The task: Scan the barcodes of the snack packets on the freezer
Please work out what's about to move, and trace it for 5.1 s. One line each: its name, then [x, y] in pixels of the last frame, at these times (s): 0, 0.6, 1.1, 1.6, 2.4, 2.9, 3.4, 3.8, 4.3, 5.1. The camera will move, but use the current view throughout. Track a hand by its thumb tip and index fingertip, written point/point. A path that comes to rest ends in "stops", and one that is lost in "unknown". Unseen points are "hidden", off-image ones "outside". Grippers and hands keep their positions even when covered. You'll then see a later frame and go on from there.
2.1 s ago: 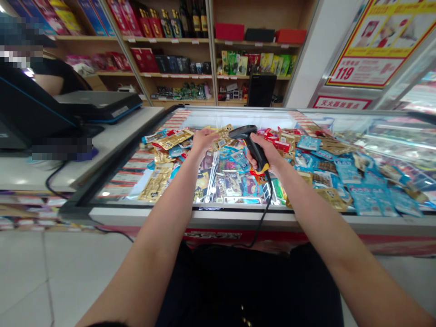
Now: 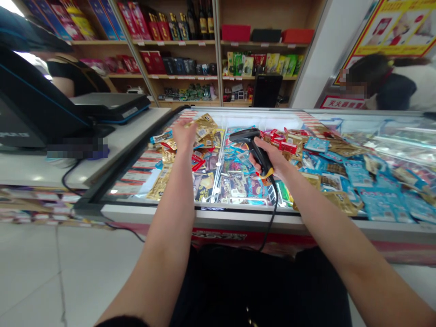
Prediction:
black and yellow barcode scanner: [254, 147] [256, 146] [262, 143] [262, 142] [258, 144] [254, 147] [254, 147] [253, 148] [254, 148] [260, 144]
gold snack packet: [204, 125] [189, 135] [186, 138] [186, 138] [186, 138] [186, 138] [186, 138] [186, 138] [186, 138] hidden
blue snack packet: hidden hidden hidden [236, 143] [231, 141] [227, 140] [227, 139] [226, 139] [226, 139] [188, 135]
left hand: [195, 126]/[193, 122] [191, 140]/[185, 133] [236, 139]/[231, 138] [235, 149]/[231, 146] unknown
right hand: [252, 136]/[250, 155] [255, 136]/[254, 155] [261, 130]/[251, 142] [261, 131]/[250, 141] [257, 133]/[250, 146] [252, 139]/[245, 153] [252, 139]/[247, 152] [251, 140]/[247, 153] [251, 139]/[247, 152] [259, 134]/[251, 148]

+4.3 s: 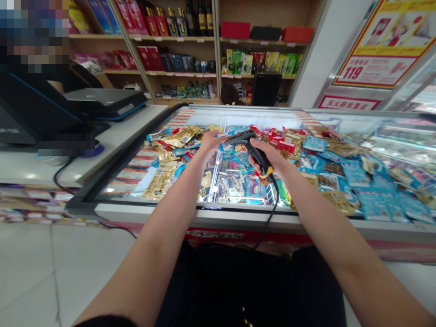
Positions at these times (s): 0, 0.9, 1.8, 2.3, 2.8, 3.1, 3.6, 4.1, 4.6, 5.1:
black and yellow barcode scanner: [251, 147] [257, 143] [262, 140] [261, 140] stops
blue snack packet: [223, 138] [185, 133] [182, 137] stops
blue snack packet: hidden hidden [240, 155] [227, 141] [235, 145] [238, 145] [238, 147] [237, 148] [236, 147] [220, 141]
left hand: [227, 140]/[225, 137] [195, 139]/[183, 131] [248, 167]/[237, 151] [232, 143]/[223, 138] [238, 152]/[231, 145] [237, 150]/[229, 146] [236, 150]/[229, 145] [236, 148]/[229, 145] [234, 147]/[227, 144] [218, 140]/[216, 139]
right hand: [249, 138]/[244, 151] [257, 133]/[248, 147] [263, 125]/[250, 139] [261, 126]/[249, 138] [260, 127]/[248, 139] [257, 129]/[247, 142] [255, 131]/[247, 144] [255, 132]/[246, 145] [255, 132]/[247, 146] [257, 129]/[249, 145]

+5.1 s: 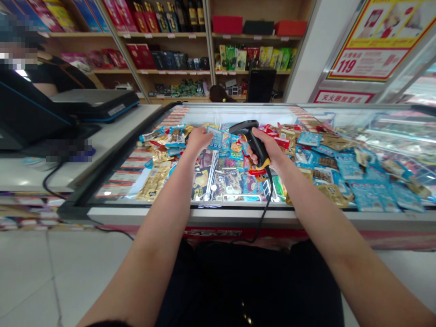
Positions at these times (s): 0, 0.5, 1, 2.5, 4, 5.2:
black and yellow barcode scanner: [253, 139] [254, 137] [259, 135] [256, 137] [255, 138] [265, 133]
blue snack packet: [214, 139] [188, 142] hidden [179, 144] stops
blue snack packet: hidden hidden [225, 140] [227, 137] [207, 138] [208, 146]
left hand: [213, 138]/[210, 137] [185, 132]/[171, 125] [209, 152]/[192, 133] [223, 139]/[220, 136] [202, 133]/[201, 125] [241, 133]/[240, 130]
right hand: [250, 126]/[244, 142] [254, 124]/[242, 137] [260, 120]/[247, 131] [255, 123]/[244, 135] [254, 125]/[244, 138] [266, 116]/[253, 129]

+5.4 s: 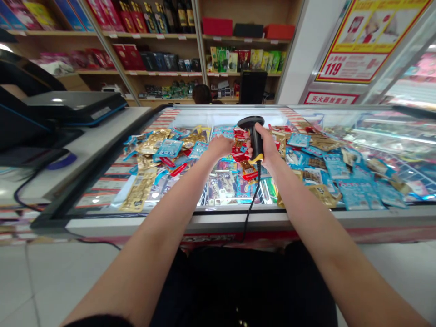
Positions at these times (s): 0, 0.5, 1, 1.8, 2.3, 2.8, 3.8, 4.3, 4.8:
black and yellow barcode scanner: [255, 135] [254, 135] [250, 138] [243, 144] [242, 144] [244, 143] [252, 138] stops
blue snack packet: [223, 134] [220, 134] [217, 135] [212, 136] [211, 137] [205, 135] [192, 142] stops
right hand: [256, 118]/[244, 132] [255, 119]/[243, 132] [248, 124]/[238, 135] [239, 130]/[231, 142] [239, 131]/[232, 144] [240, 130]/[232, 143] [251, 122]/[239, 134] stops

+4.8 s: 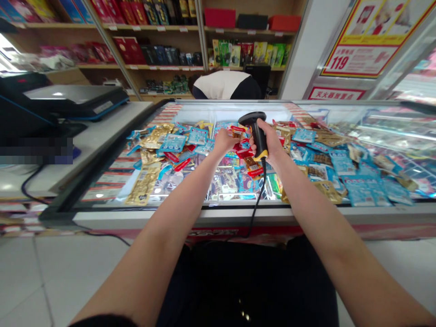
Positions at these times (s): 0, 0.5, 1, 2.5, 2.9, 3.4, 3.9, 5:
red snack packet: [236, 137] [227, 138] [227, 140] [226, 139] [226, 138] [224, 139] [220, 133] [205, 125]
left hand: [236, 140]/[230, 133] [228, 142]/[223, 140] [230, 143]/[225, 141] [228, 141]/[222, 138] [228, 141]/[222, 139] [226, 142]/[222, 136] [220, 137]/[221, 132] [203, 127]/[201, 119]
right hand: [259, 115]/[245, 127] [253, 118]/[241, 131] [252, 121]/[241, 132] [253, 120]/[240, 131] [252, 122]/[240, 134] [252, 121]/[239, 132] [255, 114]/[241, 129] [254, 115]/[241, 129]

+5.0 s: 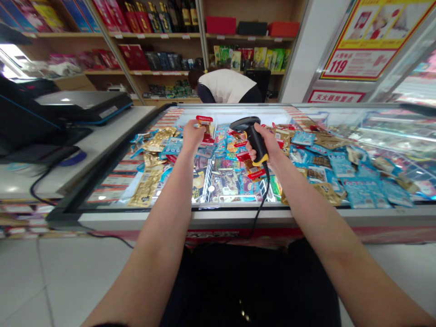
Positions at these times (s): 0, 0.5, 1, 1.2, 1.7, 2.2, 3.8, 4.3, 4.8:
black and yellow barcode scanner: [253, 135] [254, 135] [257, 134] [259, 132] [259, 133] [254, 135] [247, 143] [247, 143] [251, 140]
red snack packet: [206, 129] [194, 141] [192, 141] [192, 141] [192, 141] [192, 141] [192, 141] [192, 141] hidden
red snack packet: hidden [237, 139] [237, 139] [237, 139] [236, 141] [225, 139] hidden [218, 137] [198, 134]
left hand: [205, 130]/[202, 122] [202, 138]/[193, 128] [216, 134]/[215, 127] [235, 140]/[235, 133] [232, 136]/[228, 138] [231, 139]/[225, 141] unknown
right hand: [253, 119]/[241, 132] [256, 120]/[242, 131] [259, 116]/[244, 131] [261, 114]/[247, 129] [261, 116]/[246, 129] [254, 120]/[242, 133] [242, 131]/[238, 146] [242, 131]/[237, 145] [248, 124]/[238, 138]

